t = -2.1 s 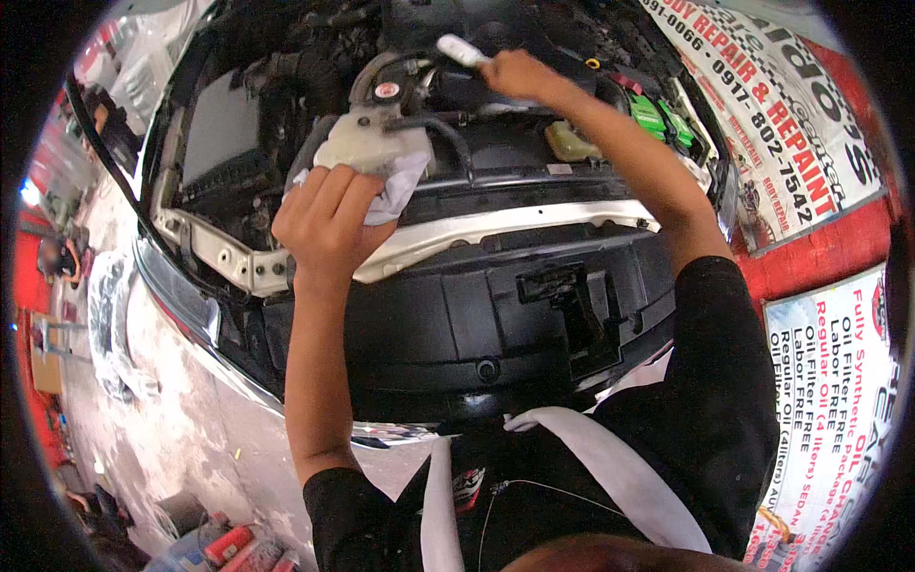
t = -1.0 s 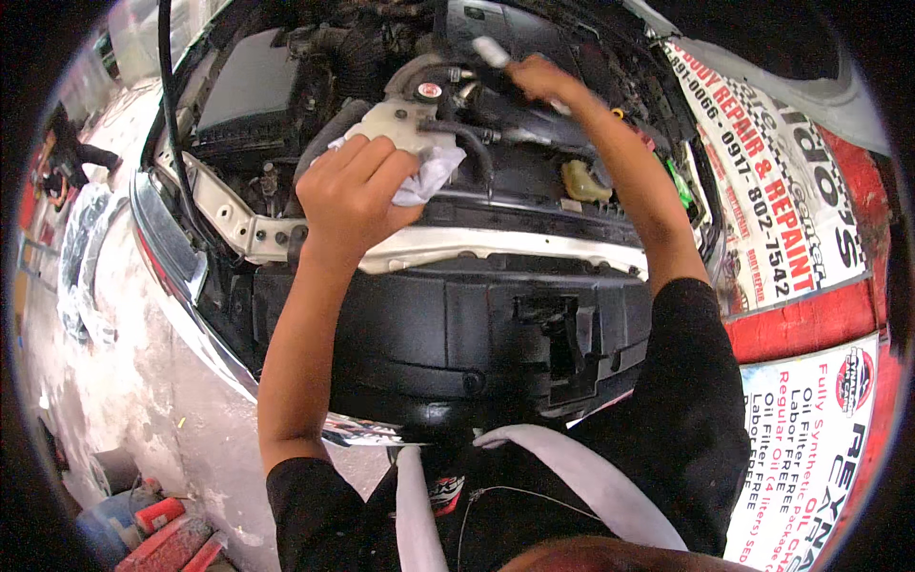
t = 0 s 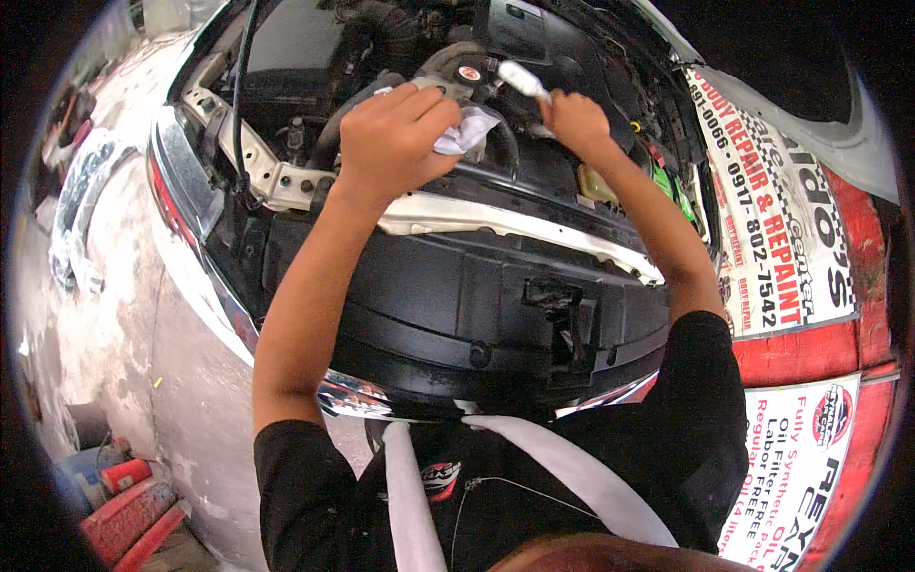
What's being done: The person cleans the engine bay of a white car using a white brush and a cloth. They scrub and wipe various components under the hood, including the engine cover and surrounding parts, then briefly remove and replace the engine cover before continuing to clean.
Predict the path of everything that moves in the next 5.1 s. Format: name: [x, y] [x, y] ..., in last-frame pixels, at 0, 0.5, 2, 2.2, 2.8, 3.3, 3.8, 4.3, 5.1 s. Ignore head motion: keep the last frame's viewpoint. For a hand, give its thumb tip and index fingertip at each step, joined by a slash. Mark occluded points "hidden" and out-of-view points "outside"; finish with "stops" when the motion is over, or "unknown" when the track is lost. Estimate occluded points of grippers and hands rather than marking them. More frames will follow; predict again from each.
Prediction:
white scrub brush: [546, 97] [527, 105] [597, 121] [561, 104] [577, 71] [527, 74] [574, 72] [562, 64] [675, 195]
light grey cloth: [465, 129] [452, 134] [450, 127] [449, 135] [467, 137] [451, 135] [462, 130] [450, 130] [518, 68]
left hand: [452, 133]/[444, 123] [442, 135]/[433, 125] [438, 130]/[433, 120] [435, 135]/[430, 126] [453, 140]/[448, 128] [438, 138]/[430, 128] [445, 133]/[439, 122] [433, 138]/[428, 126] [523, 36]/[506, 21]
right hand: [540, 101]/[559, 104] [521, 109]/[540, 116] [593, 119]/[601, 133] [556, 105]/[568, 112] [573, 66]/[586, 81] [521, 71]/[536, 82] [563, 69]/[573, 82] [541, 66]/[553, 70] [667, 194]/[661, 215]

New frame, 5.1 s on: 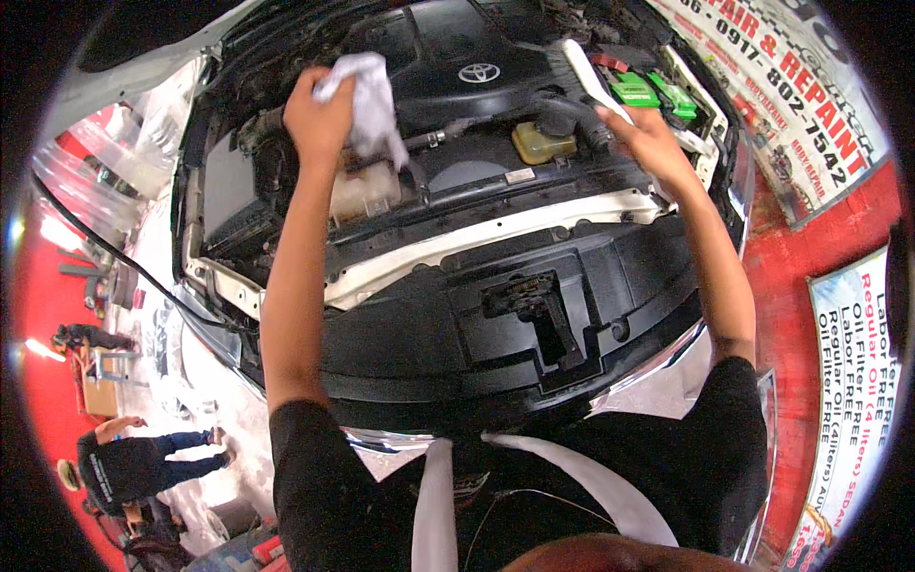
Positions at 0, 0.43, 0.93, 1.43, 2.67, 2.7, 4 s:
white scrub brush: [612, 106] [649, 150] [635, 162] [631, 171] [631, 170] [634, 169] [641, 164]
light grey cloth: [369, 103] [425, 78] [357, 85] [429, 75] [516, 75] [512, 75] [467, 63]
left hand: [346, 78]/[327, 78] [428, 83]/[414, 64] [370, 52]/[356, 54] [439, 92]/[428, 62] [546, 85]/[547, 60] [543, 87]/[546, 61] [473, 39]/[448, 26]
right hand: [599, 112]/[612, 139] [637, 159]/[645, 178] [628, 172]/[640, 189] [620, 183]/[622, 193] [621, 182]/[623, 194] [623, 179]/[626, 194] [638, 169]/[633, 178]

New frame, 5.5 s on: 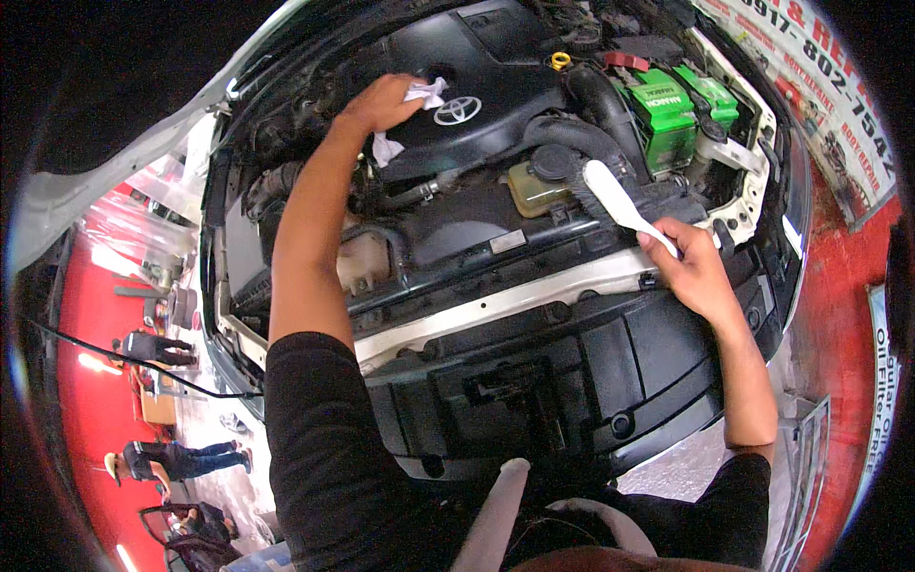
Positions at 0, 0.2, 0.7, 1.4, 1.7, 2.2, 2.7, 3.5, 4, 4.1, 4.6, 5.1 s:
white scrub brush: [643, 226] [652, 227] [652, 227] [648, 231] [649, 228] [654, 223] [651, 231] [655, 225] [652, 212] [649, 207] [679, 192] [686, 183]
light grey cloth: [417, 100] [415, 98] [417, 85] [436, 83] [446, 74] [399, 70] [435, 60] [440, 73] [429, 117] [412, 132] [407, 129] [395, 147]
left hand: [419, 100]/[421, 85] [415, 101]/[424, 87] [408, 89]/[430, 78] [431, 89]/[421, 83] [456, 68]/[441, 70] [390, 31]/[367, 34] [446, 64]/[428, 66] [444, 77]/[440, 68] [434, 116]/[425, 107] [422, 131]/[412, 118] [391, 99]/[359, 96] [379, 116]/[354, 117]
right hand: [643, 241]/[647, 246] [647, 241]/[651, 246] [652, 242]/[657, 247] [650, 246]/[654, 249] [650, 245]/[657, 249] [655, 241]/[659, 244] [653, 247]/[657, 248] [653, 241]/[655, 241] [656, 231]/[653, 221] [653, 226]/[649, 218] [680, 210]/[677, 200] [687, 201]/[683, 188]

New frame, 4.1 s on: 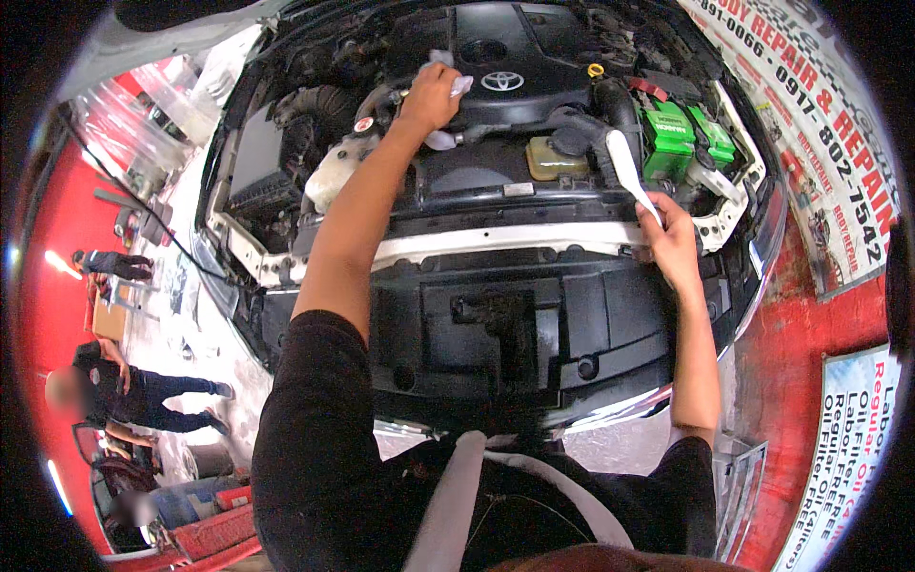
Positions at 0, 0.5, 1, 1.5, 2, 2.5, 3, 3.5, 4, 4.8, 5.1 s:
white scrub brush: [639, 194] [665, 192] [673, 185] [656, 189] [656, 189] [658, 192] [656, 191] [660, 193] [664, 193] [676, 222] [561, 203]
light grey cloth: [455, 89] [444, 88] [429, 101] [433, 140] [501, 148] [507, 158] [504, 157] [451, 158] [444, 156] [351, 146] [251, 204]
left hand: [464, 91]/[458, 77] [440, 59]/[411, 48] [425, 69]/[401, 64] [454, 164]/[431, 146] [502, 160]/[507, 141] [504, 163]/[507, 140] [511, 168]/[506, 142] [434, 187]/[435, 152] [446, 178]/[423, 159] [310, 136]/[310, 114] [217, 204]/[221, 182]
right hand: [640, 209]/[637, 205] [663, 206]/[662, 200] [671, 198]/[669, 190] [654, 200]/[654, 186] [654, 200]/[652, 188] [654, 202]/[655, 188] [656, 204]/[656, 192] [659, 204]/[659, 191] [664, 205]/[663, 192] [675, 224]/[675, 207] [557, 209]/[560, 190]

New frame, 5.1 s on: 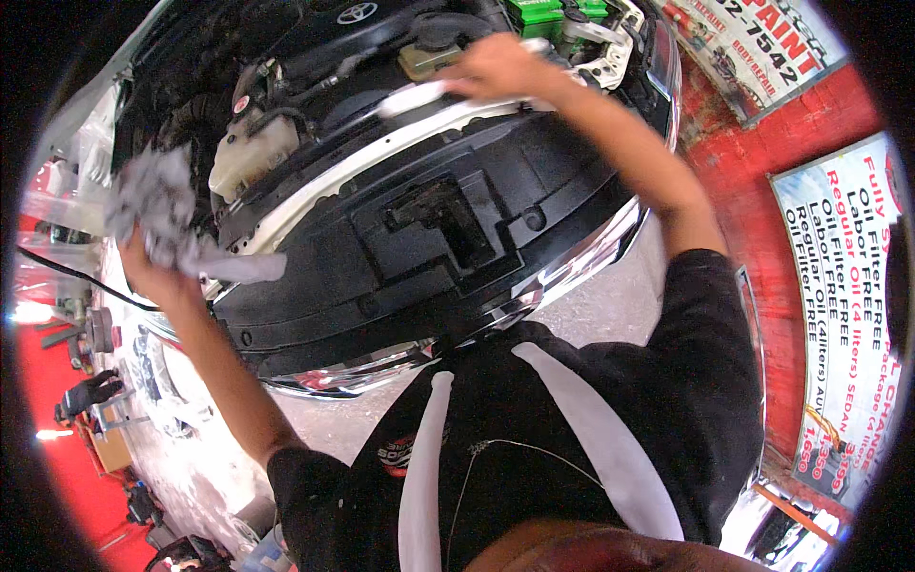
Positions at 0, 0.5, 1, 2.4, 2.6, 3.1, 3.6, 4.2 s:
white scrub brush: [452, 87] [504, 78] [534, 73] [361, 131] [253, 197] [256, 196] [287, 168] [308, 147]
light grey cloth: [166, 214] [173, 243] [185, 235] [147, 299] [138, 315] [144, 323] [143, 320] hidden
left hand: [135, 229]/[132, 210] [142, 258]/[144, 235] [159, 250]/[157, 233] [138, 313]/[131, 307] [131, 330]/[124, 323] [138, 331]/[132, 326] [136, 324]/[128, 317] [141, 317]/[127, 303]
right hand: [449, 92]/[447, 78] [512, 88]/[489, 71] [536, 91]/[516, 69] [360, 145]/[353, 128] [259, 200]/[258, 181] [259, 203]/[251, 191] [287, 179]/[278, 167] [308, 155]/[296, 140]

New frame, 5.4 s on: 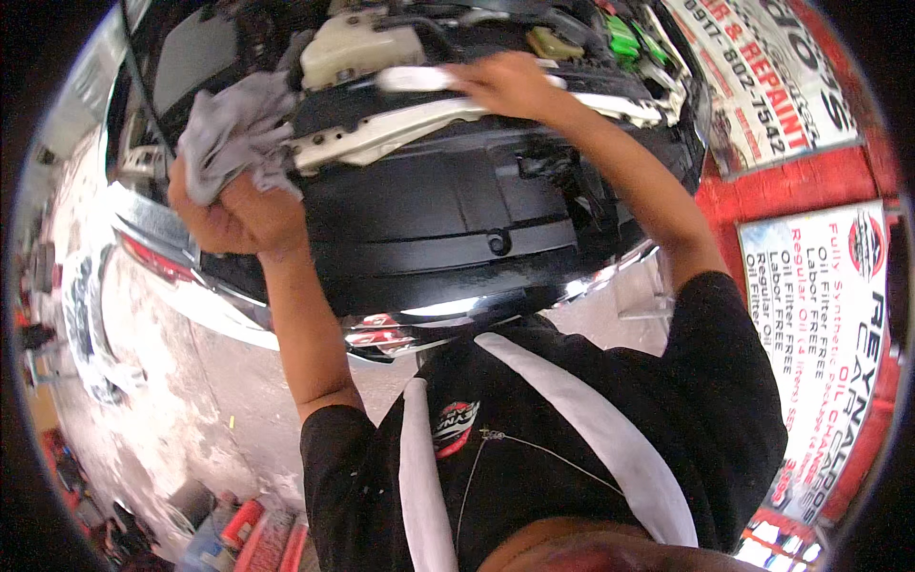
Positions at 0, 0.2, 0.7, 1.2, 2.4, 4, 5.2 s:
white scrub brush: [457, 77] [460, 78] [449, 80] [457, 86] [515, 84] [642, 102] [614, 85]
light grey cloth: [240, 134] [235, 137] [234, 136] [243, 126] [286, 127] [436, 78] [374, 74]
left hand: [218, 163]/[196, 141] [213, 162]/[199, 139] [216, 148]/[200, 136] [217, 144]/[200, 126] [244, 128]/[211, 93] [423, 63]/[412, 32] [358, 62]/[347, 35]
right hand: [461, 90]/[450, 72] [467, 89]/[452, 73] [466, 93]/[441, 73] [461, 100]/[441, 75] [527, 94]/[508, 73] [650, 116]/[645, 109] [620, 102]/[624, 96]

